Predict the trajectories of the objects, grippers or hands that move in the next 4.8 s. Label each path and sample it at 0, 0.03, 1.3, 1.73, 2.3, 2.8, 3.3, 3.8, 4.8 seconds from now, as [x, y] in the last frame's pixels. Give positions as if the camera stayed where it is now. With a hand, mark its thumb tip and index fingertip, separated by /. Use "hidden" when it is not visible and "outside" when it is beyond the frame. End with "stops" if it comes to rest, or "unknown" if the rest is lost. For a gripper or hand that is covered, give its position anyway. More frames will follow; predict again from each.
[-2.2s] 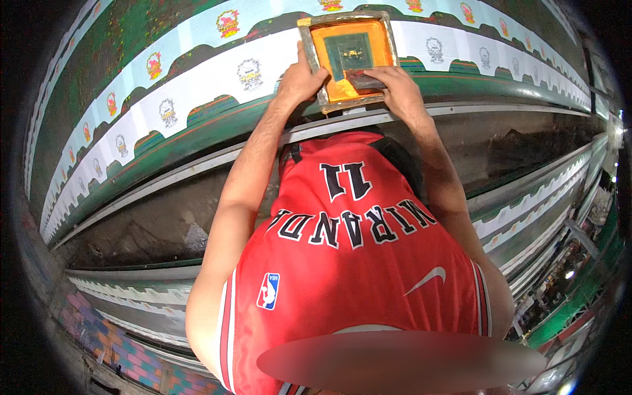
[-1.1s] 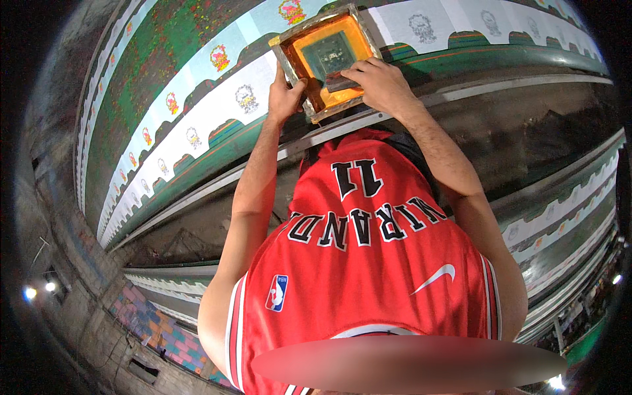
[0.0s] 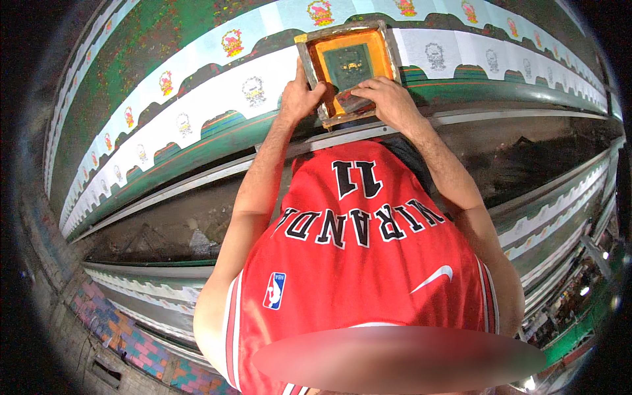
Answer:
wooden screen printing frame: [350, 71] [350, 71] [384, 65] [416, 61] [410, 61] [417, 63] [421, 62] [418, 61] [471, 57]
small wooden squeegee: [354, 98] [355, 97] [400, 87] [431, 81] [424, 75] [426, 80] [428, 39] [431, 82] [482, 77]
left hand: [321, 84]/[299, 55] [322, 84]/[299, 54] [358, 80]/[328, 48] [389, 70]/[366, 38] [388, 70]/[365, 39] [395, 71]/[369, 41] [399, 70]/[372, 40] [395, 70]/[365, 40] [448, 62]/[433, 33]
right hand: [373, 99]/[355, 88] [374, 99]/[356, 88] [419, 99]/[405, 81] [444, 95]/[435, 76] [435, 78]/[424, 68] [443, 78]/[425, 69] [445, 45]/[430, 31] [447, 92]/[434, 75] [490, 91]/[487, 74]

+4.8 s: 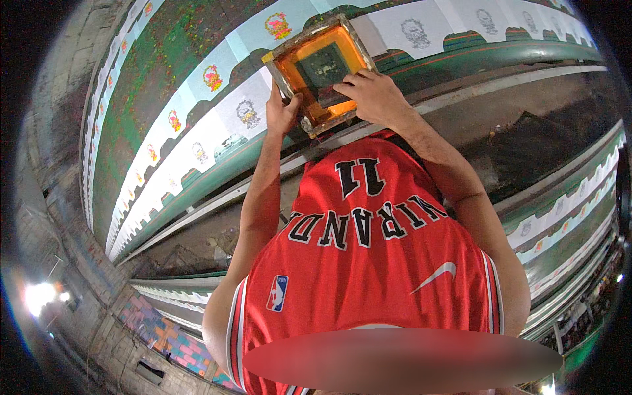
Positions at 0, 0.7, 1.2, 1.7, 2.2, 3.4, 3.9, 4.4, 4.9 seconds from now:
wooden screen printing frame: [321, 73] [327, 70] [336, 70] [339, 72] [337, 68] [397, 43] [405, 43] stops
small wooden squeegee: [335, 95] [325, 66] [342, 95] [330, 44] [353, 85] [412, 64] [413, 47] [404, 16] [421, 61]
left hand: [299, 94]/[275, 70] [306, 91]/[278, 69] [314, 91]/[282, 71] [314, 90]/[283, 70] [316, 90]/[281, 68] [377, 58]/[349, 34] [384, 58]/[349, 34] stops
right hand: [356, 104]/[340, 87] [341, 69]/[326, 60] [359, 92]/[338, 85] [348, 46]/[330, 37] [380, 92]/[357, 78] [427, 62]/[410, 53] [430, 48]/[411, 38] [419, 21]/[402, 10] [446, 66]/[424, 52]

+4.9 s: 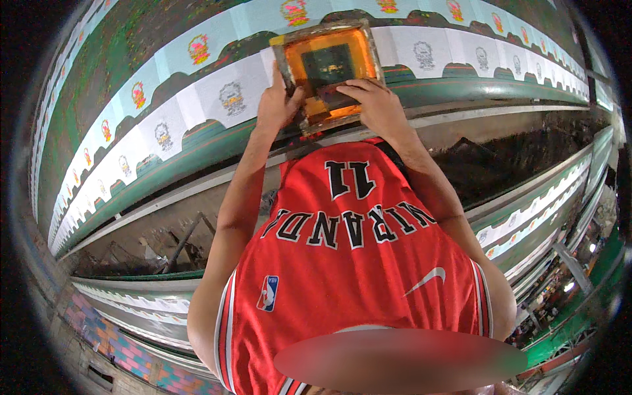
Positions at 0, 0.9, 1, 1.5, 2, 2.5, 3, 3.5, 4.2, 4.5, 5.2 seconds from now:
wooden screen printing frame: [327, 74] [407, 60] [406, 60] [401, 57] [411, 60] [412, 63] [437, 59] [470, 62] [456, 59] [461, 61] [469, 63]
small wooden squeegee: [337, 96] [416, 83] [416, 83] [411, 33] [418, 59] [422, 84] [444, 84] [478, 84] [468, 43] [474, 82] [479, 81]
left hand: [303, 89]/[273, 60] [379, 70]/[359, 36] [375, 70]/[356, 38] [380, 70]/[357, 40] [389, 71]/[362, 39] [393, 73]/[365, 40] [415, 70]/[392, 35] [449, 68]/[434, 38] [442, 67]/[431, 40] [445, 68]/[434, 40] [455, 71]/[437, 39]
right hand: [365, 103]/[342, 87] [431, 94]/[420, 78] [430, 95]/[420, 79] [421, 46]/[405, 33] [432, 65]/[417, 52] [440, 93]/[423, 75] [458, 98]/[448, 79] [485, 95]/[480, 81] [474, 51]/[466, 38] [483, 89]/[475, 76] [490, 87]/[481, 74]

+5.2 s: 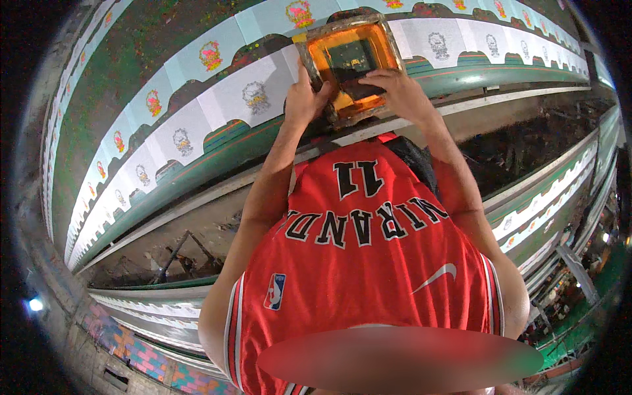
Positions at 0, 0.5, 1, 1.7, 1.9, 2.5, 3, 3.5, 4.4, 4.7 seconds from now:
wooden screen printing frame: [351, 67] [360, 64] [427, 51] [416, 51] [419, 51] [430, 52] [430, 50] [483, 47] [472, 48] [477, 48]
small wooden squeegee: [361, 88] [372, 90] [438, 74] [426, 36] [428, 42] [430, 26] [440, 74] [492, 69] [482, 38] [495, 66]
left hand: [329, 84]/[298, 55] [334, 82]/[306, 52] [402, 61]/[381, 35] [398, 62]/[373, 38] [401, 62]/[372, 36] [410, 60]/[380, 30] [408, 61]/[378, 34] [464, 56]/[442, 27] [462, 56]/[441, 34] [465, 53]/[442, 27]
right hand: [383, 90]/[362, 78] [393, 100]/[375, 85] [452, 86]/[440, 72] [438, 44]/[424, 32] [436, 48]/[426, 33] [436, 33]/[425, 19] [459, 82]/[442, 67] [501, 79]/[494, 64] [491, 44]/[480, 30] [505, 75]/[497, 61]

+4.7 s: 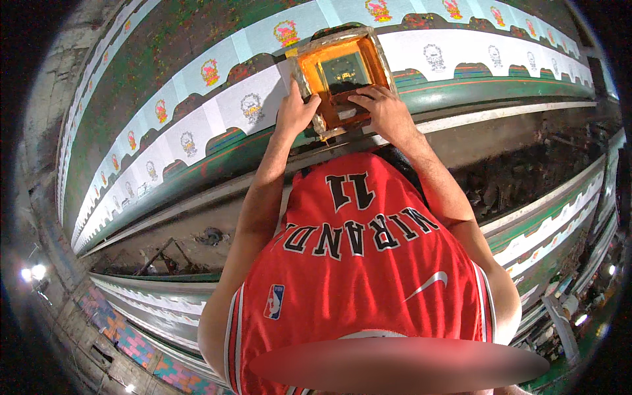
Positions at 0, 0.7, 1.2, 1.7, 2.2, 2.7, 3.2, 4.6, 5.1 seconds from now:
wooden screen printing frame: [343, 81] [345, 80] [367, 72] [422, 65] [414, 63] [415, 65] [417, 65] [414, 64] [408, 63]
small wooden squeegee: [350, 103] [356, 97] [378, 93] [434, 84] [434, 78] [428, 59] [411, 52] [414, 36] [430, 79]
left hand: [317, 95]/[291, 72] [324, 97]/[296, 79] [341, 90]/[314, 62] [394, 76]/[374, 55] [393, 74]/[379, 56] [397, 74]/[376, 51] [398, 71]/[377, 52] [392, 66]/[372, 51] [388, 68]/[369, 53]
right hand: [372, 109]/[352, 95] [373, 104]/[356, 90] [399, 107]/[381, 89] [448, 98]/[438, 82] [448, 87]/[434, 72] [442, 67]/[430, 52] [425, 58]/[410, 49] [427, 42]/[416, 31] [435, 92]/[432, 73]

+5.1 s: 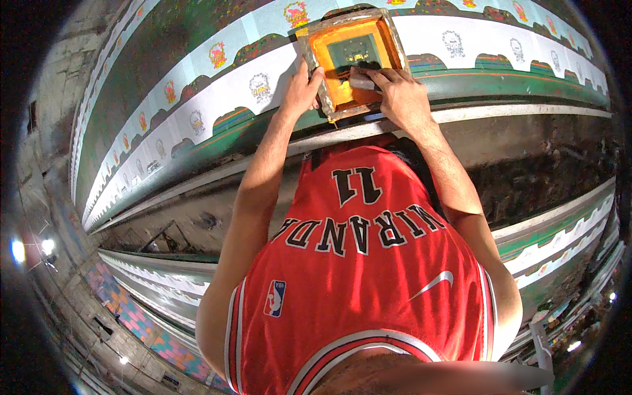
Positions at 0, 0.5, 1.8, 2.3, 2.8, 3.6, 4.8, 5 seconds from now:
wooden screen printing frame: [353, 62] [352, 63] [358, 63] [434, 50] [430, 52] [434, 54] [464, 49] [486, 51]
small wooden squeegee: [367, 79] [352, 95] [371, 82] [448, 72] [445, 70] [448, 69] [477, 68] [499, 68]
left hand: [323, 70]/[309, 56] [318, 69]/[307, 54] [335, 79]/[305, 51] [412, 65]/[384, 34] [407, 63]/[390, 32] [414, 65]/[385, 33] [444, 59]/[417, 24] [467, 59]/[443, 24]
right hand: [375, 94]/[371, 72] [371, 97]/[353, 84] [393, 99]/[374, 80] [470, 95]/[453, 70] [460, 88]/[448, 64] [466, 80]/[451, 63] [493, 87]/[481, 67] [510, 86]/[501, 67]

